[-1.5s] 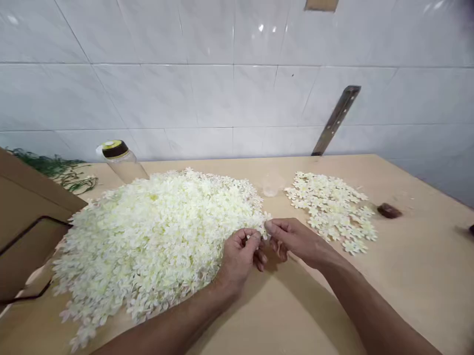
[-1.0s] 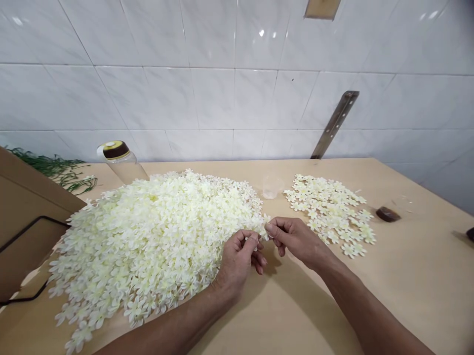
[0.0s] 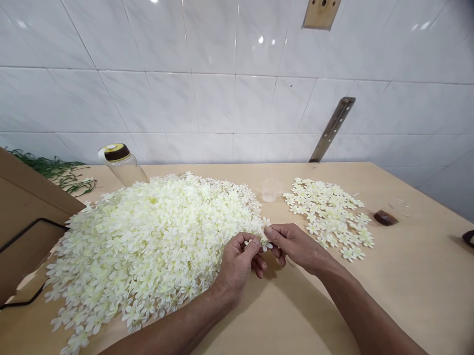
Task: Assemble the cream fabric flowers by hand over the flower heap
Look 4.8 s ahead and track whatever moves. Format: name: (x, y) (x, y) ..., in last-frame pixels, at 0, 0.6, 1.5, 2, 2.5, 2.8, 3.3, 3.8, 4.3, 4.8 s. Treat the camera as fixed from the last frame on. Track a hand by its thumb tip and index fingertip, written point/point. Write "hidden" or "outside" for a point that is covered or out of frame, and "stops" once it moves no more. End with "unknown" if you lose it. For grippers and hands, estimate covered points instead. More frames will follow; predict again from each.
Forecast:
small cream fabric flower: (265, 242) (262, 236) (264, 239) (260, 238) (264, 239) (264, 244) (266, 247) (266, 246) (270, 244) (271, 250)
left hand: (263, 239)/(260, 247) (258, 235)/(258, 245) (262, 236)/(260, 249) (257, 235)/(259, 247) (261, 238)/(259, 247) (260, 237)/(261, 249) (264, 249)/(265, 248) (263, 244)/(262, 245) (265, 242)/(265, 248) (268, 246)/(267, 254)
right hand: (265, 230)/(276, 251) (266, 238)/(270, 243) (270, 221)/(271, 226) (264, 243)/(262, 242) (268, 244)/(271, 246) (271, 246)/(269, 247) (274, 246)/(269, 245) (267, 251)/(267, 247) (275, 242)/(275, 252) (275, 242)/(274, 256)

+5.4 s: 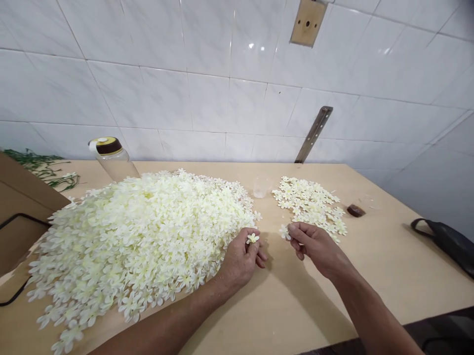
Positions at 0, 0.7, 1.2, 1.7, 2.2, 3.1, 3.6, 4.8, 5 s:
small cream fabric flower: (253, 238) (250, 228) (255, 232) (259, 235) (261, 239) (270, 227) hidden hidden hidden
left hand: (262, 242)/(260, 236) (260, 230)/(251, 237) (263, 239)/(262, 245) (260, 233)/(259, 241) (260, 237)/(260, 246) (257, 234)/(257, 245) (257, 234)/(257, 245) (248, 221)/(248, 228) (249, 224)/(248, 232)
right hand: (290, 226)/(294, 243) (262, 225)/(259, 224) (260, 233)/(258, 233) (263, 234)/(261, 240) (265, 235)/(268, 250) (274, 225)/(274, 235) (259, 206)/(260, 214) (252, 222)/(253, 232) (252, 225)/(251, 235)

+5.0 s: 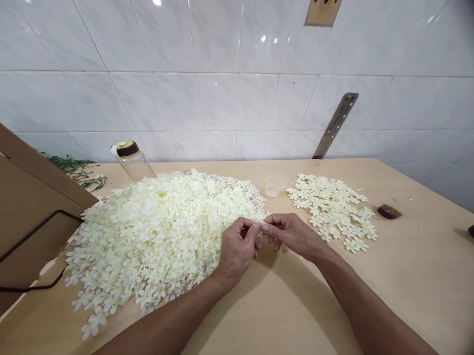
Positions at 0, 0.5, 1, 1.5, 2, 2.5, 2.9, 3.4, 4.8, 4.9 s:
left hand: (260, 224)/(258, 232) (254, 219)/(256, 227) (265, 223)/(264, 226) (254, 214)/(250, 219) (254, 214)/(251, 221) (262, 220)/(254, 221) (262, 218)/(261, 226) (260, 216)/(255, 221) (256, 216)/(251, 218) (257, 220)/(255, 217)
right hand: (262, 226)/(262, 236) (270, 212)/(281, 229) (262, 224)/(265, 240) (271, 217)/(277, 226) (273, 210)/(279, 227) (264, 219)/(266, 232) (261, 224)/(269, 234) (268, 216)/(276, 233) (271, 217)/(275, 227) (268, 220)/(272, 229)

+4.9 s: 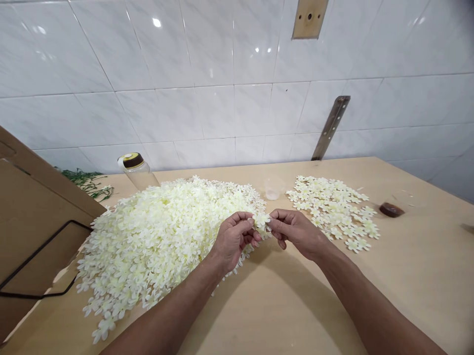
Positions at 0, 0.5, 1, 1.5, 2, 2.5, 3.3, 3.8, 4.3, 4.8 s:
left hand: (256, 222)/(254, 220) (260, 223)/(257, 224) (262, 227)/(262, 226) (261, 223)/(259, 222) (261, 219)/(254, 220) (264, 226)/(256, 224) (264, 223)/(261, 231) (252, 214)/(250, 225) stops
right hand: (266, 222)/(271, 231) (264, 226)/(266, 235) (265, 226)/(267, 236) (267, 224)/(269, 234) (270, 215)/(272, 217) (263, 223)/(264, 233) (263, 222)/(275, 235) (271, 216)/(280, 232) (269, 210)/(260, 217) (264, 216)/(272, 230)

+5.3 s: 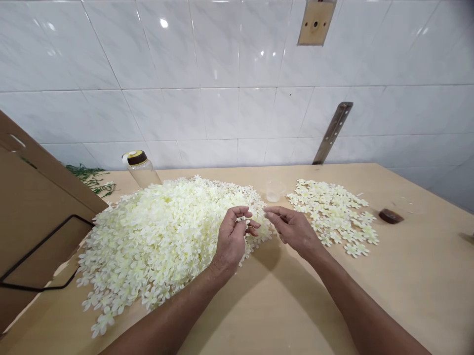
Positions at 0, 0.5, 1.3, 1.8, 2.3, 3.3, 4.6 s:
left hand: (247, 222)/(249, 213) (261, 230)/(265, 209) (259, 222)/(256, 229) (263, 223)/(262, 229) (252, 214)/(250, 224) (257, 218)/(257, 225) (250, 213)/(249, 223)
right hand: (267, 215)/(265, 214) (258, 222)/(257, 232) (262, 224)/(265, 234) (260, 228)/(268, 239) (264, 223)/(267, 233) (260, 222)/(257, 232) (269, 213)/(281, 234)

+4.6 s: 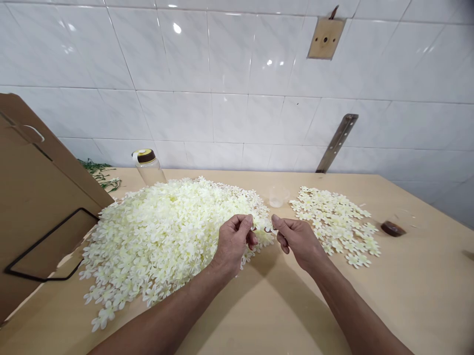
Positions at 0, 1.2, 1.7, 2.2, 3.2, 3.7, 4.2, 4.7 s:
left hand: (256, 216)/(253, 227) (257, 218)/(255, 229) (254, 218)/(253, 228) (259, 225)/(258, 231) (251, 215)/(250, 224) (256, 220)/(255, 227) (256, 221)/(257, 227) (258, 224)/(257, 230)
right hand: (273, 218)/(284, 239) (267, 224)/(270, 240) (268, 221)/(264, 224) (262, 227)/(264, 236) (272, 217)/(273, 239) (268, 220)/(260, 223) (265, 224)/(268, 236) (263, 227)/(263, 236)

